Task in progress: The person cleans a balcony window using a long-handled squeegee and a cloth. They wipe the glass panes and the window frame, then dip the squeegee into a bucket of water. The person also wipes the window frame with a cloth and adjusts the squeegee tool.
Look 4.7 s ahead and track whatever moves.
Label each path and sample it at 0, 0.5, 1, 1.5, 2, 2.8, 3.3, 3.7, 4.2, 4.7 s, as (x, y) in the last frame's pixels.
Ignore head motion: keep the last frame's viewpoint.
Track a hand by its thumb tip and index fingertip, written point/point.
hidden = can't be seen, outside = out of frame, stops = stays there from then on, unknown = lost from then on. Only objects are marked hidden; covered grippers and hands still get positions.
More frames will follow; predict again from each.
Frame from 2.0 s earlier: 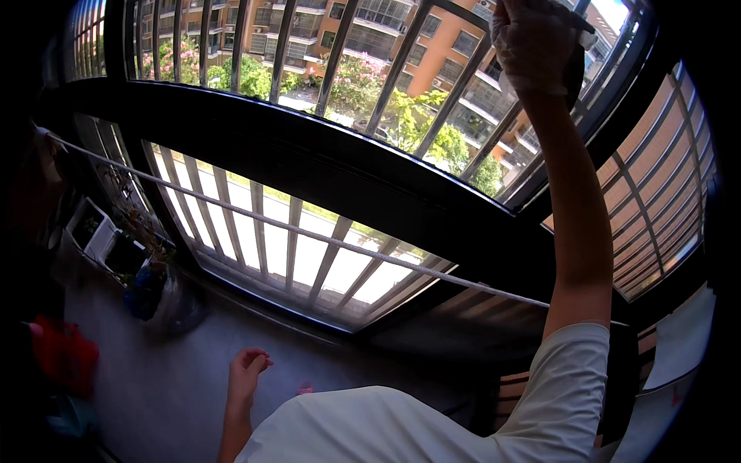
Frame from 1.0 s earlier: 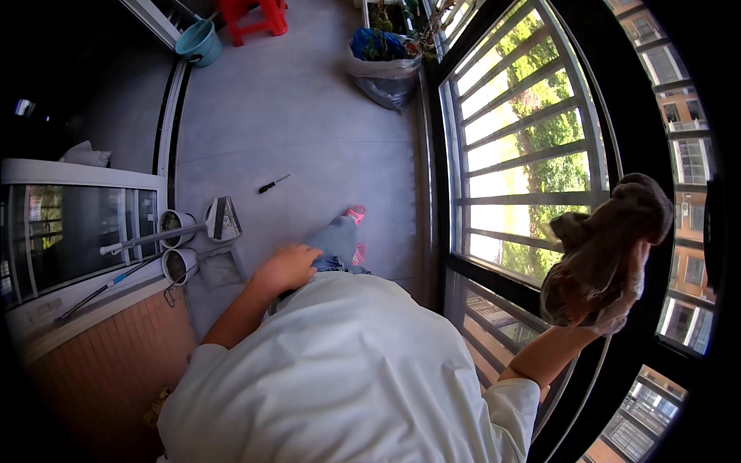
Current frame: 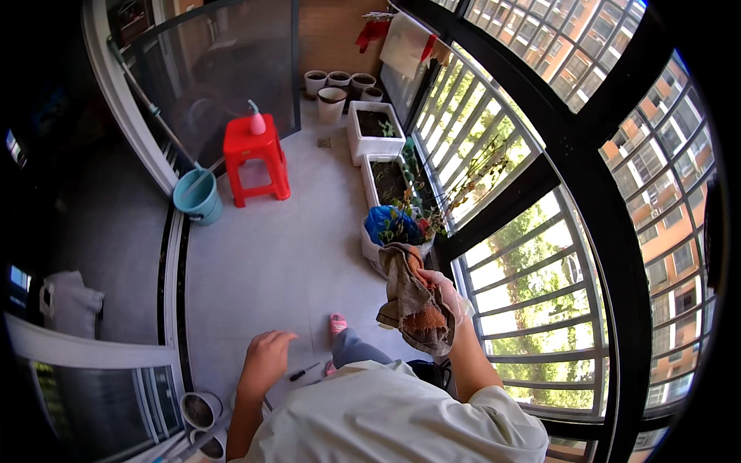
brown and orange cloth: (412, 301) (318, 89) (231, 74) (214, 94) (246, 115) (251, 110) (280, 116) (316, 126) (328, 131) (325, 130)
red plastic stool: (255, 153) (255, 153) (255, 153) (255, 153) (258, 158) (266, 161) (302, 165) (337, 180) stops
pink spray bottle: (257, 122) (257, 122) (257, 122) (257, 122) (257, 122) (265, 125) (291, 130) (328, 141) (338, 147) (335, 145)
left hand: (289, 344)/(292, 339) (230, 206)/(232, 203) (171, 138)/(173, 137) (185, 140)/(187, 139) (229, 144)/(221, 152) (239, 147)/(241, 152) (275, 151)/(275, 155) (312, 168)/(310, 172) (312, 158)/(315, 150) (328, 146)/(336, 139)
right hand: (421, 268)/(402, 276) (346, 124)/(334, 125) (288, 98)/(280, 100) (240, 114)/(234, 122) (254, 131)/(266, 133) (262, 124)/(270, 127) (289, 128)/(296, 132) (326, 139)/(332, 142) (336, 145)/(341, 149) (332, 146)/(337, 150)

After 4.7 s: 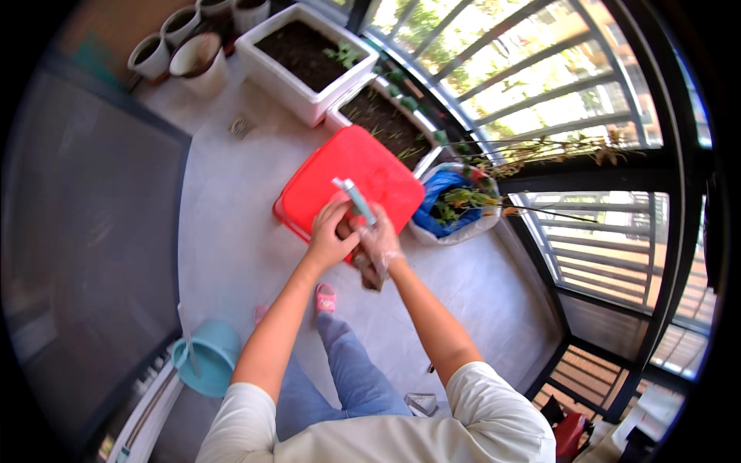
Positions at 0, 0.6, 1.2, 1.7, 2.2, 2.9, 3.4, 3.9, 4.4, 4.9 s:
brown and orange cloth: (362, 252) (481, 254) (629, 332) (673, 248) (653, 184) (655, 204) stops
long-handled squeegee: (148, 411) (148, 411) (148, 411) (148, 411) (148, 411) (148, 411) (139, 417) (322, 318) (383, 319) (387, 387)
left hand: (353, 231)/(350, 202) (460, 270)/(450, 227) (672, 294)/(672, 289) (697, 185)/(694, 183) (612, 213)/(603, 203) (132, 456)/(139, 460) (101, 461)/(97, 453) unknown
right hand: (356, 221)/(360, 212) (550, 254)/(535, 226) (635, 323)/(665, 268) (681, 275)/(682, 261) (665, 186)/(661, 184) (635, 268)/(631, 237) outside (250, 404)/(241, 385) outside/(486, 452) outside

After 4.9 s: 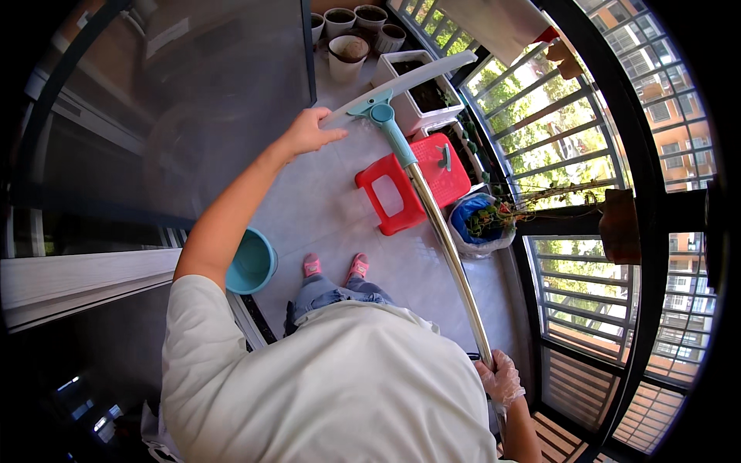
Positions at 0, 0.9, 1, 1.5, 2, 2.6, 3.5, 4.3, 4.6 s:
long-handled squeegee: (446, 237) (427, 211) (425, 211) (401, 185) (376, 201) (384, 154) (464, 207) (426, 174) (415, 177)
left hand: (349, 133)/(339, 130) (287, 101)/(281, 96) (280, 94)/(274, 89) (359, 177)/(365, 175) (404, 208)/(403, 211) (426, 171)/(420, 178) (479, 262)/(473, 267) (460, 221)/(456, 226) (457, 223)/(450, 231)
right hand: (476, 364)/(487, 365) (459, 343)/(468, 343) (454, 340)/(463, 340) (417, 316)/(426, 317) (456, 205)/(461, 200) (428, 181)/(439, 172) (474, 107)/(470, 102) (430, 77)/(422, 76) (416, 77)/(410, 74)

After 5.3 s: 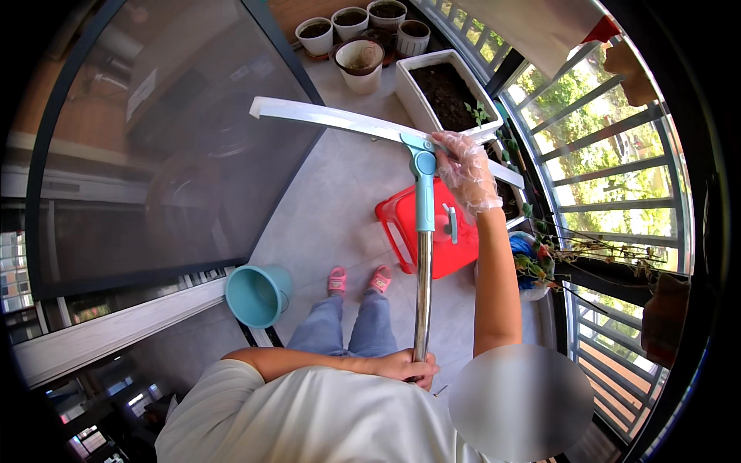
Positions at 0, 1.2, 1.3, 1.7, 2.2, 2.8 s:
long-handled squeegee: (424, 278) (456, 383) (454, 390) (473, 401) (461, 400) (438, 393)
left hand: (436, 371)/(425, 378) (416, 290)/(428, 275) (392, 277)/(402, 258) (307, 252)/(329, 253) (305, 291)/(311, 274) (290, 340)/(300, 296)
right hand: (441, 155)/(436, 139) (471, 375)/(446, 354) (475, 384)/(451, 360) (519, 390)/(492, 375) (551, 340)/(520, 344) (517, 326)/(488, 335)

